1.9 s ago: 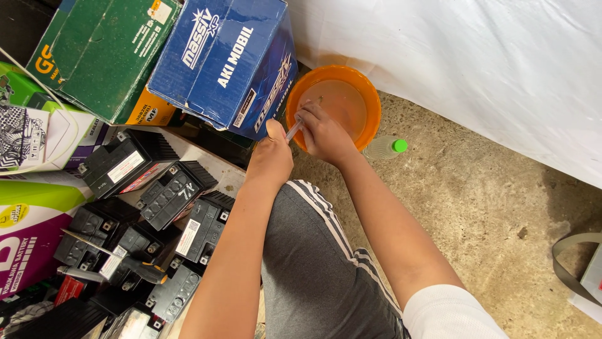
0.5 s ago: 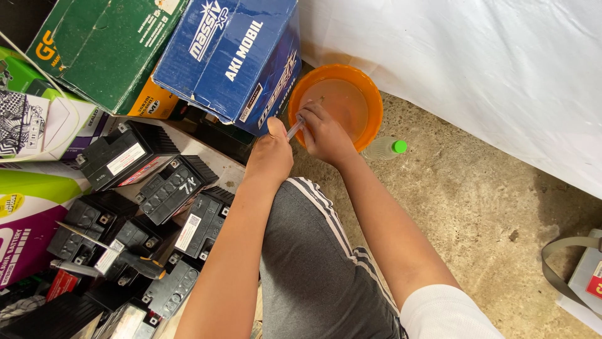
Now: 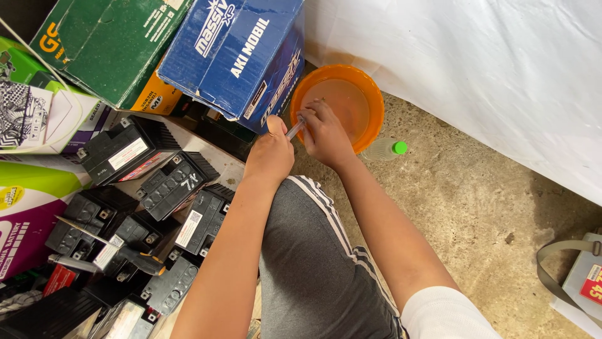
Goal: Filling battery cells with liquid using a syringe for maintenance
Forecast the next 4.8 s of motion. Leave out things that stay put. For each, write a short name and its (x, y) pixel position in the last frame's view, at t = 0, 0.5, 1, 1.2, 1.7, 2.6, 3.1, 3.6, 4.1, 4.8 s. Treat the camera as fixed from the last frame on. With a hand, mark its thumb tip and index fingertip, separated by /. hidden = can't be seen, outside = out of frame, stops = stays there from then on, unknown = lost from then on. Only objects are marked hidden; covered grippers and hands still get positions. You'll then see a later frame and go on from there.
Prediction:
clear plastic syringe with green needle hub: (301, 122) (322, 120) (303, 144) (230, 184) outside outside outside outside outside outside
left hand: (287, 139)/(284, 135) (287, 140)/(277, 129) (261, 191)/(230, 156) (200, 227)/(180, 208) outside outside outside outside stops
right hand: (302, 128)/(299, 112) (320, 121)/(315, 106) (313, 154)/(290, 132) (243, 198)/(217, 157) outside outside outside outside outside outside

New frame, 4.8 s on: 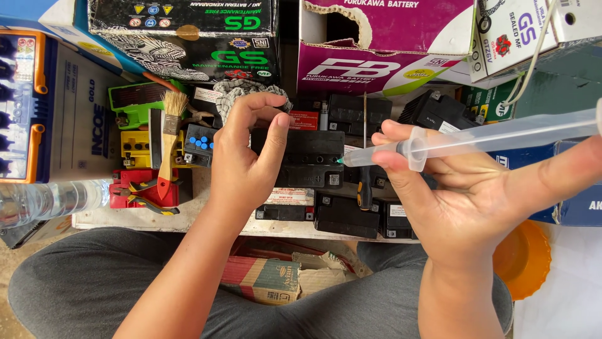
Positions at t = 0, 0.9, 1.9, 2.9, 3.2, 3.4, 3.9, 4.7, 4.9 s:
right hand: (390, 145)/(587, 153) (400, 136)/(555, 128) (402, 141)/(544, 130) (403, 145)/(544, 127) (412, 150)/(551, 143) (406, 152)/(528, 139) (397, 152)/(513, 121) (393, 155)/(496, 123) (395, 154)/(496, 123)

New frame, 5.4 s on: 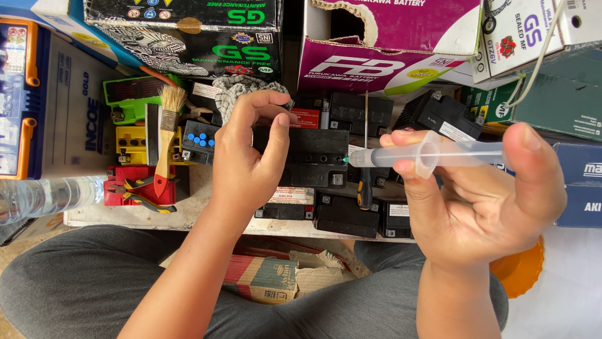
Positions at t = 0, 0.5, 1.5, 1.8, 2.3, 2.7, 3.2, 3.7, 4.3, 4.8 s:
clear plastic syringe with green needle hub: (427, 154) (434, 160) (441, 168) (439, 167) (438, 167) (436, 165) (419, 155) (410, 157) (558, 236) outside
left hand: (281, 118)/(285, 102) (281, 118)/(285, 102) (281, 119)/(284, 103) (280, 119)/(284, 102) (280, 119)/(284, 102) (282, 119)/(285, 102) (282, 119)/(285, 102) (282, 120)/(286, 103) (292, 119)/(289, 103) (522, 311)/(538, 302)
right hand: (412, 161)/(512, 135) (419, 165)/(525, 159) (434, 166)/(538, 170) (429, 172)/(524, 170) (426, 170)/(504, 163) (426, 167)/(494, 159) (411, 162)/(473, 132) (412, 160)/(436, 144) (510, 233)/outside (545, 318)/outside

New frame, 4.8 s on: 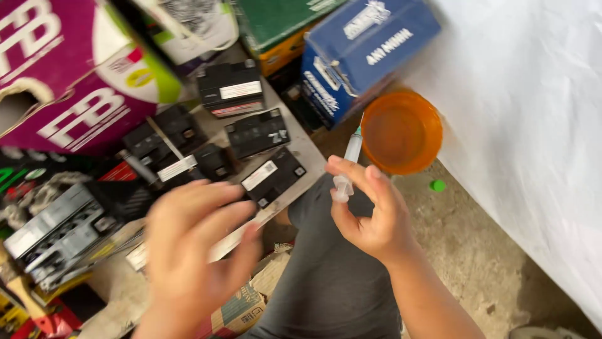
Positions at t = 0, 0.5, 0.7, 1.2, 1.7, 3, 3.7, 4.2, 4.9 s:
clear plastic syringe with green needle hub: (348, 168) (416, 142) (410, 143) (403, 141) (397, 136) (386, 130) (384, 132) (385, 129) (382, 127)
left hand: (255, 222)/(247, 209) (406, 169)/(409, 152) (395, 159)/(398, 148) (383, 148)/(387, 144) (386, 144)/(384, 139) (372, 141)/(375, 131) (371, 139)/(355, 146) (368, 142)/(358, 147) (374, 136)/(358, 148)
right hand: (339, 192)/(372, 169) (401, 164)/(427, 128) (394, 160)/(420, 127) (397, 151)/(418, 120) (389, 149)/(407, 116) (375, 143)/(377, 124) (379, 140)/(379, 127) (376, 136)/(377, 127) (371, 140)/(376, 125)

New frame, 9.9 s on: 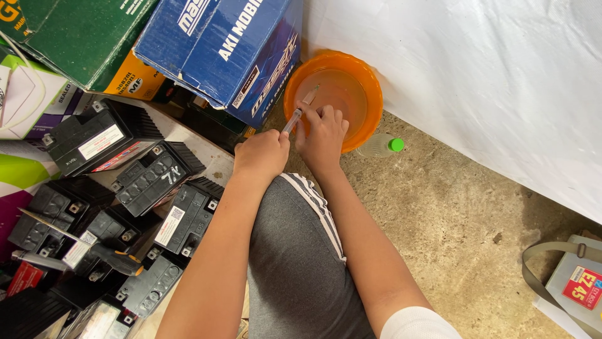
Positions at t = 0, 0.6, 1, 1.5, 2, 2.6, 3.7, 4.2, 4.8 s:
clear plastic syringe with green needle hub: (299, 112) (299, 112) (298, 112) (297, 113) (296, 117) (306, 134) outside outside outside
left hand: (287, 133)/(279, 144) (286, 133)/(279, 144) (286, 132)/(279, 144) (285, 133)/(278, 143) (283, 132)/(278, 144) (238, 178)/(234, 158) outside outside outside
right hand: (299, 123)/(300, 104) (299, 124)/(300, 105) (299, 123)/(299, 104) (298, 123)/(298, 105) (298, 124)/(298, 110) (302, 142)/(297, 126) outside outside outside

